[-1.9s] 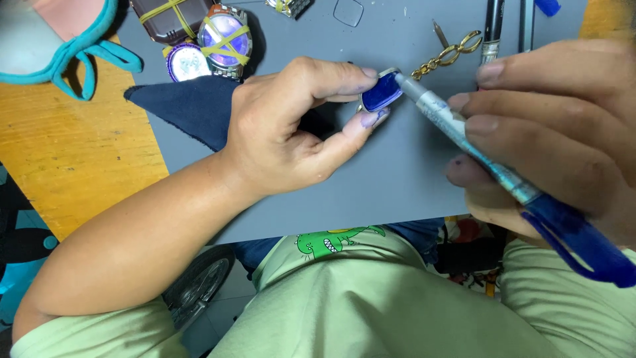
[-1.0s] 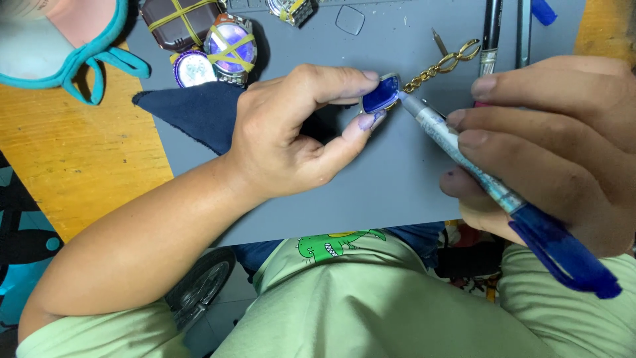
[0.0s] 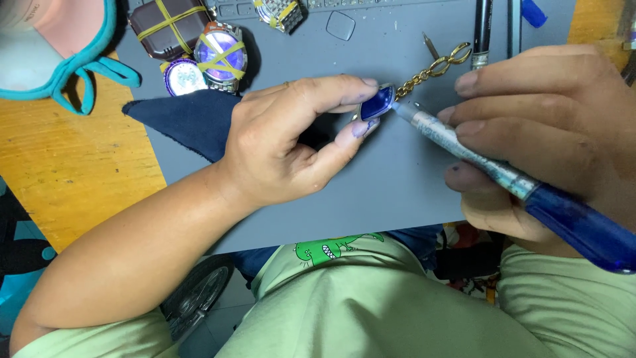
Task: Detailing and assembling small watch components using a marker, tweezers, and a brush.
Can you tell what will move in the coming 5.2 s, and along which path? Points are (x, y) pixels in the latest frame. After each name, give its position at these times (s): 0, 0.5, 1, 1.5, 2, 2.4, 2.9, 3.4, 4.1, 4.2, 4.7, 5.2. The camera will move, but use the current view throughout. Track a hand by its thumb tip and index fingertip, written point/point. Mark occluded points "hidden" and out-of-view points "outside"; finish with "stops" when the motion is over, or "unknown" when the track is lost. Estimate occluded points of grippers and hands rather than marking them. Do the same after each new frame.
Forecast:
silver and blue marker pen: (489, 166) (497, 161) (495, 161) (489, 165) (496, 166) (503, 166) (502, 166) (499, 174) stops
large blue marker cap with clip: (583, 228) (590, 223) (588, 226) (585, 234) (594, 233) (599, 229) (601, 230) (597, 232) (592, 237) stops
right hand: (449, 169)/(463, 133) (457, 166)/(466, 124) (457, 167)/(471, 124) (450, 167)/(466, 125) (458, 176)/(466, 137) (461, 163)/(478, 130) (463, 167)/(473, 127) (458, 178)/(468, 143) (458, 183)/(466, 144) (460, 179)/(472, 146) (454, 183)/(468, 142) (452, 189)/(464, 145)

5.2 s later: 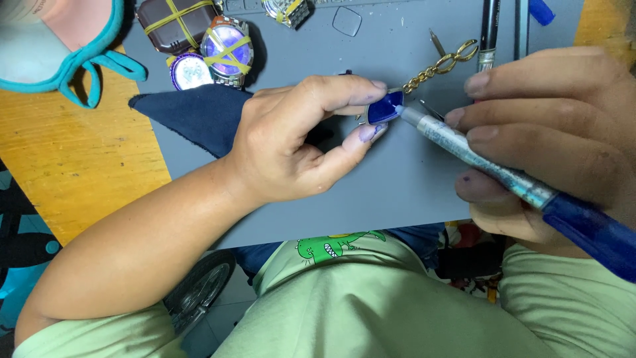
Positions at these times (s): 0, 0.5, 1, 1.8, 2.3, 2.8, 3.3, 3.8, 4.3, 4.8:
small watch case with blue-inked crystal: (385, 107) (385, 107) (386, 108) (375, 107) (384, 157) (373, 109) (331, 49) (354, 62) (344, 50) (338, 36)
silver and blue marker pen: (502, 173) (505, 172) (505, 171) outside outside outside (574, 6) (492, 50) (606, 39) outside
small blue marker cap: (541, 12) (541, 12) (541, 12) (541, 12) (541, 12) (505, 36) (449, 74) (389, 98) (377, 85) (371, 72)
large blue marker cap with clip: (594, 234) (597, 229) (597, 226) (563, 37) (593, 19) (540, 21) (516, 148) (470, 169) (521, 171) hidden
left hand: (373, 123)/(371, 94) (374, 124)/(372, 94) (374, 125)/(372, 96) (368, 134)/(357, 87) (376, 172)/(367, 139) (362, 136)/(351, 89) (336, 91)/(309, 37) (347, 103)/(330, 49) (340, 92)/(323, 37) (337, 78)/(315, 24)
right hand: (458, 185)/(471, 142) (459, 176)/(474, 137) (469, 176)/(478, 142) outside (563, 0)/outside (579, 32)/outside (436, 90)/(543, 62) (395, 119)/(478, 95) (491, 81)/(589, 69) outside/(630, 53)

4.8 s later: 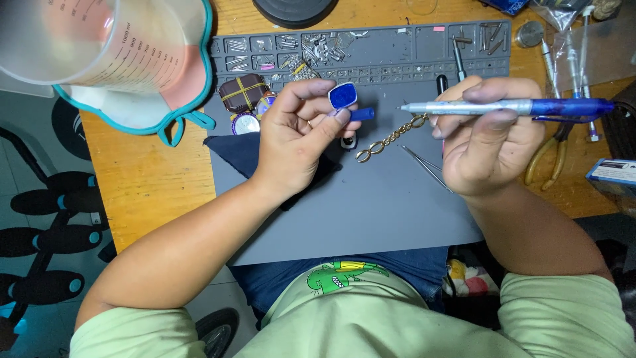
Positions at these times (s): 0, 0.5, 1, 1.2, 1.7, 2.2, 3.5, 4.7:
small watch case with blue-inked crystal: (343, 95) (348, 104) (352, 107) (341, 99) (347, 107) (348, 110) (352, 111) (352, 132)
silver and blue marker pen: (497, 107) (432, 118) (440, 114) (456, 105) (396, 110) (399, 110) (479, 41) (462, 91)
small blue marker cap: (362, 114) (365, 123) (369, 125) (393, 102) (376, 115) (377, 117) hidden hidden
large blue marker cap with clip: (572, 107) (485, 115) (493, 107) (503, 107) (420, 109) (421, 108) (475, 23) (431, 74)
left hand: (342, 117)/(331, 90) (346, 126)/(337, 97) (349, 129)/(340, 101) (343, 121)/(329, 94) (346, 127)/(335, 100) (349, 133)/(336, 103) (352, 133)/(341, 106) (349, 144)/(337, 127)
right hand: (503, 111)/(474, 97) (423, 123)/(405, 110) (411, 123)/(404, 110) (426, 105)/(423, 92) (384, 114)/(383, 106) (384, 117)/(382, 107) (474, 46)/(463, 28) (441, 94)/(465, 67)

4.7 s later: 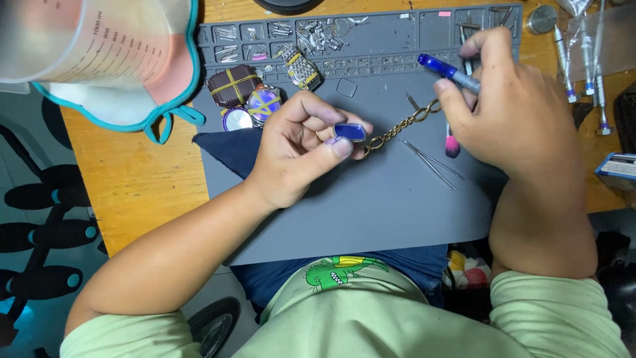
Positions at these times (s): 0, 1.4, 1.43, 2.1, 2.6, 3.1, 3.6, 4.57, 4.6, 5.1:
small watch case with blue-inked crystal: (350, 132) (375, 156) (376, 156) (357, 174) (367, 162) (359, 139) (360, 145) (362, 147) stops
silver and blue marker pen: (469, 85) (428, 148) (428, 147) (456, 75) (499, 100) (457, 176) (441, 179) (436, 191) (436, 192) (441, 185)
small blue marker cap: hidden hidden hidden (438, 123) (473, 155) (520, 198) (494, 201) (489, 208) (489, 208) (493, 205)
large blue marker cap with clip: (436, 66) (395, 69) stops
left hand: (346, 146)/(334, 127) (363, 177)/(375, 119) (363, 175)/(374, 121) (337, 182)/(370, 162) (350, 166)/(382, 152) (347, 128)/(380, 129) (348, 135)/(379, 137) (351, 137)/(380, 140) (351, 136)/(380, 140) (355, 140)/(382, 142)
right hand: (447, 88)/(474, 57) (378, 169)/(399, 108) (377, 168)/(400, 108) (466, 58)/(467, 61) (518, 89)/(482, 114) (400, 171)/(404, 148) (382, 170)/(392, 152) (379, 177)/(384, 166) (380, 179)/(383, 169) (378, 173)/(387, 159)

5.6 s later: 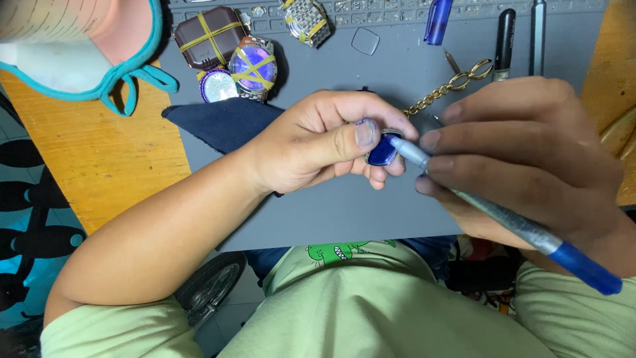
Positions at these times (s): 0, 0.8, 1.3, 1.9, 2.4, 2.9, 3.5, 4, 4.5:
silver and blue marker pen: (505, 216) (485, 233) (486, 234) (490, 231) (500, 216) (500, 211) (492, 231) (488, 236) (495, 219)
small blue marker cap: (588, 271) (565, 278) (565, 279) (571, 277) (581, 267) (577, 260) (569, 277) (563, 281) (569, 270)
right hand: (410, 182)/(435, 161) (409, 202)/(412, 189) (407, 204)/(412, 189) (408, 202)/(414, 181) (432, 194)/(432, 170) (441, 198)/(444, 163) (425, 214)/(424, 187) (425, 220)/(421, 189) (434, 205)/(439, 170)

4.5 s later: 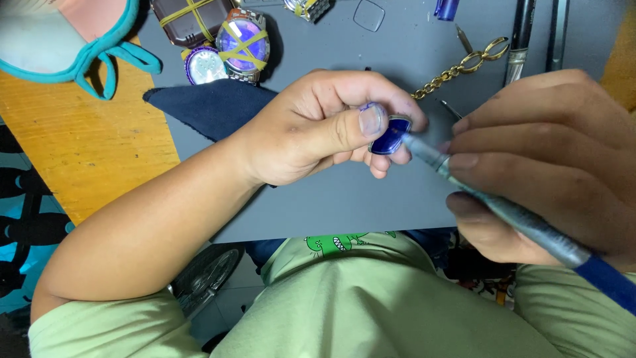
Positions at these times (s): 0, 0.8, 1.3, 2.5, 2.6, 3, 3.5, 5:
small watch case with blue-inked crystal: (391, 135) (391, 135) (392, 132) (394, 129) (394, 130) (394, 128) (395, 127) (407, 122)
silver and blue marker pen: (522, 220) (506, 239) (513, 231) (523, 212) (508, 232) (524, 207) (519, 212) (518, 204)
small blue marker cap: (610, 282) (593, 294) (595, 287) (596, 273) (584, 286) (596, 269) (592, 273) (593, 244)
left hand: (378, 122)/(416, 119) (379, 123)/(417, 119) (380, 121)/(416, 116) (383, 117)/(419, 113) (385, 120)/(418, 114) (383, 118)/(417, 111) (388, 118)/(416, 108) (396, 129)/(418, 110)
right hand: (449, 202)/(457, 163) (431, 218)/(434, 185) (438, 208)/(439, 171) (452, 186)/(461, 147) (443, 209)/(440, 170) (452, 185)/(459, 146) (451, 193)/(456, 152) (444, 189)/(441, 152)

